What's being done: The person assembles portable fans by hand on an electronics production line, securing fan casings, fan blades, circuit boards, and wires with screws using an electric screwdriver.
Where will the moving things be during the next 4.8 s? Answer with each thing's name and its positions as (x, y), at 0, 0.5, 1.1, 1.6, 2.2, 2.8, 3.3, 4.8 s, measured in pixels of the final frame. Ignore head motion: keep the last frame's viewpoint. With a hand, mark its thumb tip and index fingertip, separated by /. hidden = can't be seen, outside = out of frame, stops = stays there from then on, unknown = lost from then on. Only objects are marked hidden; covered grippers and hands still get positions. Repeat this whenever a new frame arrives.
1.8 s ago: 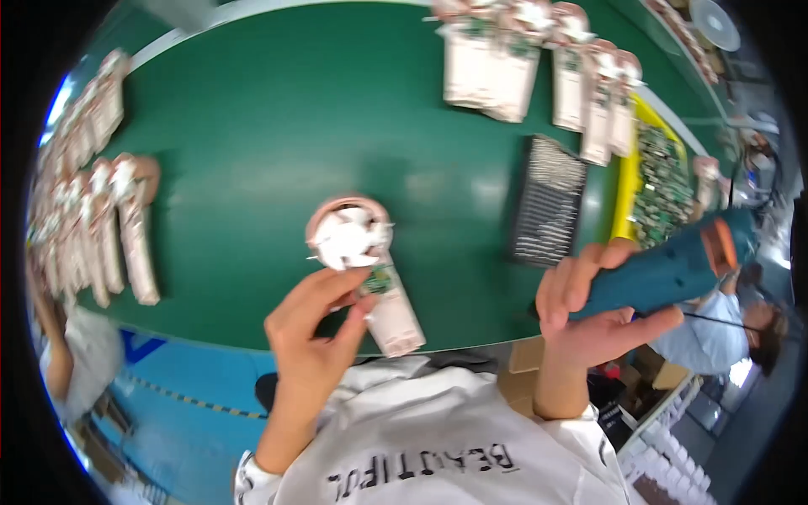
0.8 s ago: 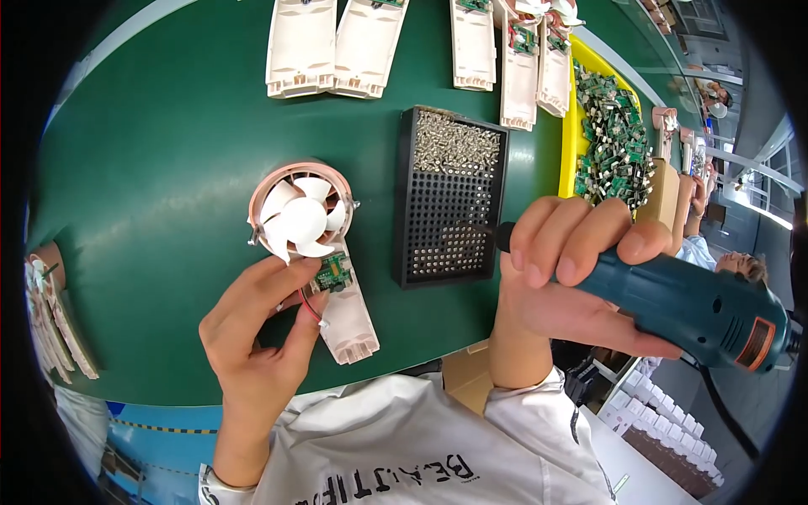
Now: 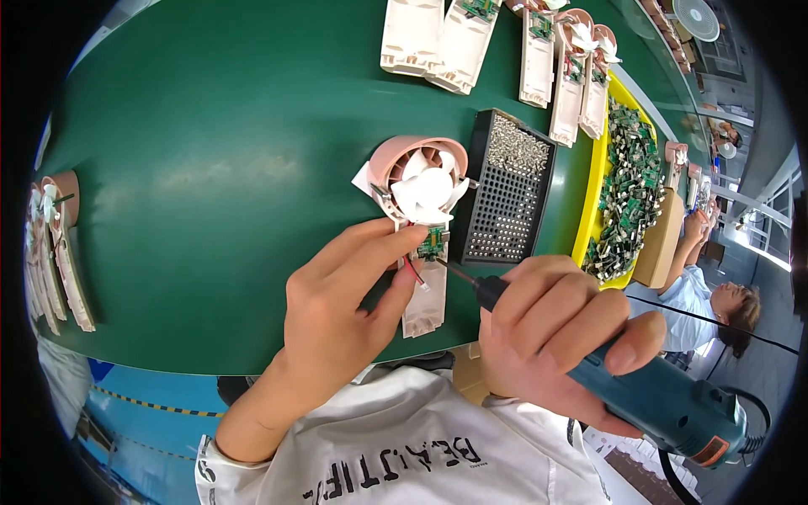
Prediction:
pink handheld fan casing with white blades: (424, 230) (432, 228) (400, 281) (373, 288) (377, 277) (378, 274) (379, 270) (371, 283)
teal electric screwdriver: (625, 376) (618, 398) (506, 252) (453, 261) (596, 431) (571, 440) (555, 464) (438, 287)
small green circuit board: (431, 242) (439, 240) (405, 296) (378, 301) (383, 288) (382, 285) (383, 279) (373, 295)
left hand: (402, 263)/(418, 229) (410, 261)/(424, 225) (383, 319)/(389, 280) (364, 324)/(362, 286) (374, 303)/(370, 272) (374, 299)/(372, 267) (369, 294)/(370, 262) (346, 291)/(346, 280)
right hand: (643, 448)/(618, 367) (613, 461)/(583, 360) (430, 316)/(429, 270) (401, 317)/(400, 292) (593, 501)/(695, 396) (544, 503)/(668, 418) outside/(658, 440) (395, 317)/(400, 259)

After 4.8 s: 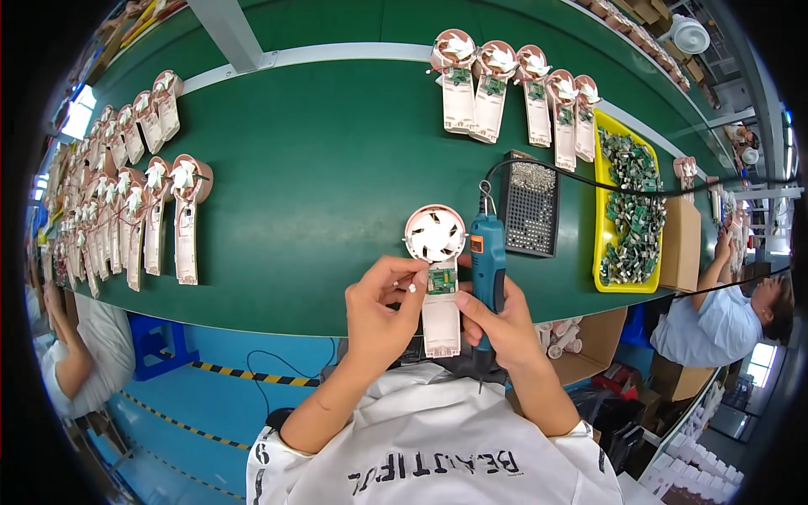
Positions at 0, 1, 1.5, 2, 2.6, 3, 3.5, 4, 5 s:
teal electric screwdriver: (487, 278) (576, 354) (570, 353) (498, 273) (484, 273) (607, 335) (479, 241) (481, 245) (567, 345)
right hand: (457, 297)/(460, 263) (577, 446)/(657, 316) (575, 426)/(647, 309) (458, 301)/(473, 255) (453, 294)/(465, 255) (600, 380)/(610, 243) (439, 272)/(456, 234) (443, 278)/(460, 238) (576, 455)/(650, 305)

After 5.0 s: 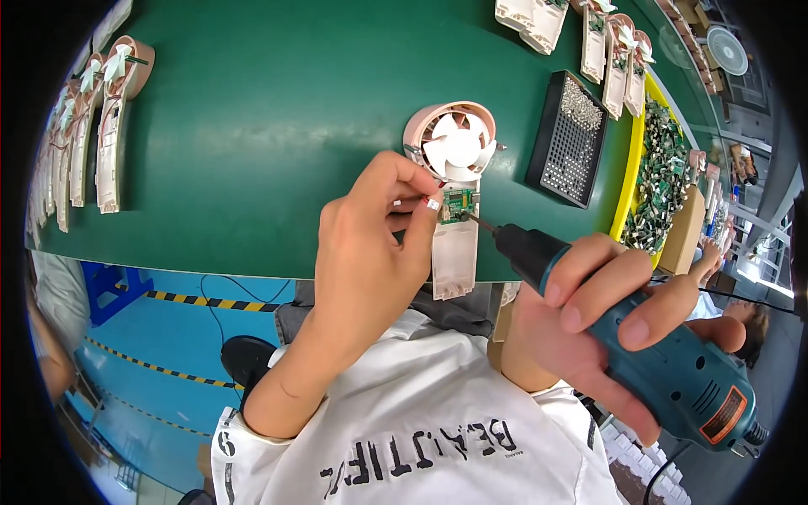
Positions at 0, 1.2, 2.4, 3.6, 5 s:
teal electric screwdriver: (638, 338) (640, 358) (519, 215) (633, 357) (656, 364)
left hand: (429, 199)/(422, 190) (439, 194)/(432, 190) (422, 206)/(411, 197) (439, 230)/(442, 193) (445, 228)/(449, 192)
right hand: (618, 468)/(749, 324) (599, 478)/(749, 352) (465, 240)/(481, 190) (593, 451)/(724, 342) (625, 470)/(751, 337)

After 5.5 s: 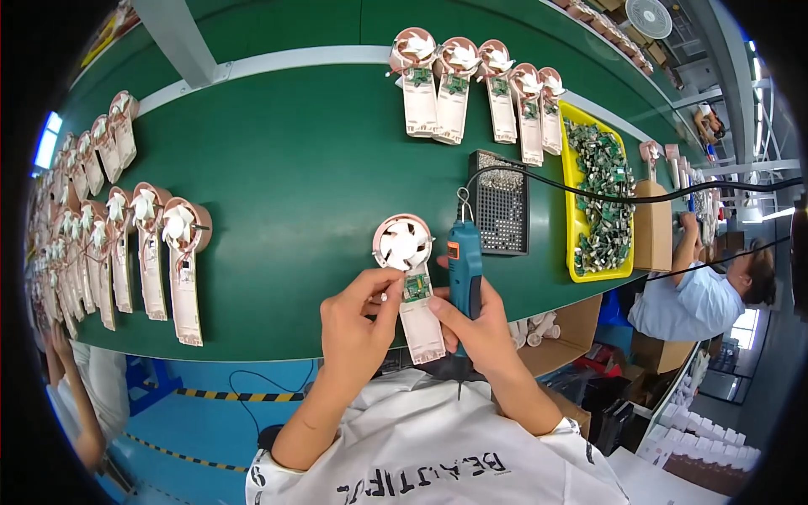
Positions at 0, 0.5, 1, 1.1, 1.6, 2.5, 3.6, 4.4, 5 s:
teal electric screwdriver: (465, 284) (458, 284) (461, 281) (458, 285) (460, 286) (588, 351) (569, 351) (554, 360) (588, 348)
left hand: (399, 286)/(399, 275) (389, 283)/(381, 280) (387, 285)/(377, 282) (385, 285)/(376, 281) (387, 282)/(377, 280) (416, 298)/(410, 268) stops
right hand: (433, 302)/(443, 263) (430, 306)/(431, 267) (426, 307)/(435, 263) (423, 309)/(432, 264) (429, 306)/(434, 266) (588, 428)/(650, 301) (557, 439)/(633, 310) (548, 442)/(640, 313) (598, 418)/(655, 275)

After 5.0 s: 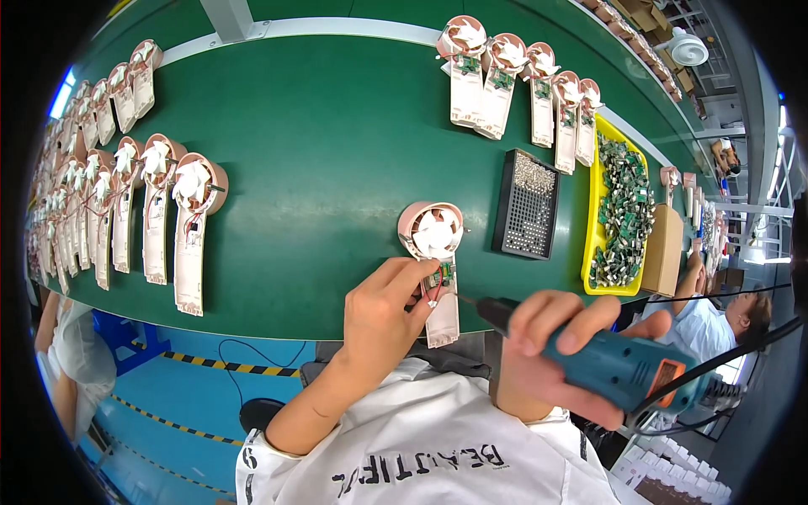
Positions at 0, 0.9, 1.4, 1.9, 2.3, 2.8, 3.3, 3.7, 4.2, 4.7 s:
pink handheld fan casing with white blades: (437, 266) (424, 277) (417, 269) (434, 278) (423, 274) (415, 286) (421, 277) (421, 278) (410, 277) (417, 283)
teal electric screwdriver: (600, 361) (470, 277) (465, 264) (474, 265) (465, 266) (453, 291) (460, 284) (459, 286) (453, 284) (459, 285)
small green circuit board: (441, 275) (427, 283) (420, 274) (424, 277) (428, 279) (416, 291) (423, 283) (422, 285) (413, 284) (416, 291)
left hand: (431, 293)/(427, 266) (405, 278)/(403, 266) (398, 268)/(394, 258) (429, 274)/(428, 251) (408, 274)/(400, 269) (394, 284)/(384, 284) (402, 270)/(395, 271) (407, 268)/(396, 269) (399, 284)/(403, 269) (410, 306)/(414, 273)
right hand: (601, 428)/(669, 300) (440, 300)/(444, 264) (430, 294)/(440, 258) (441, 293)/(451, 260) (427, 298)/(439, 264) (420, 309)/(431, 284) (430, 301)/(432, 276) (431, 302)/(434, 283) (420, 300)/(431, 277) (428, 312)/(433, 285)

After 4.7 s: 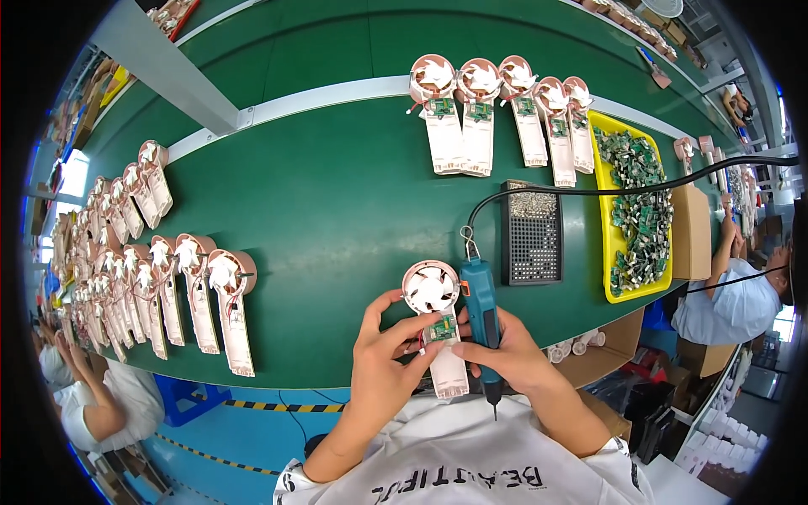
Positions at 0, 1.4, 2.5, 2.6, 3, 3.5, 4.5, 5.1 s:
teal electric screwdriver: (482, 318) (587, 396) (568, 391) (590, 387) (659, 319) (567, 279) (612, 253) (622, 269)
small green circuit board: (441, 330) (451, 314) (455, 313) (457, 315) (487, 337) (485, 295) (489, 215) (483, 213)
left hand: (437, 345)/(435, 315) (447, 330)/(441, 307) (449, 330)/(446, 307) (450, 332)/(448, 310) (485, 355)/(478, 322) (487, 307)/(503, 292) (511, 259)/(517, 228) (577, 303)/(581, 278)
right hand: (454, 348)/(459, 320) (555, 473)/(642, 361) (544, 456)/(625, 348) (590, 458)/(660, 336) (708, 337)/(699, 267) (516, 321)/(544, 246) (609, 276)/(623, 242) (588, 306)/(604, 264)

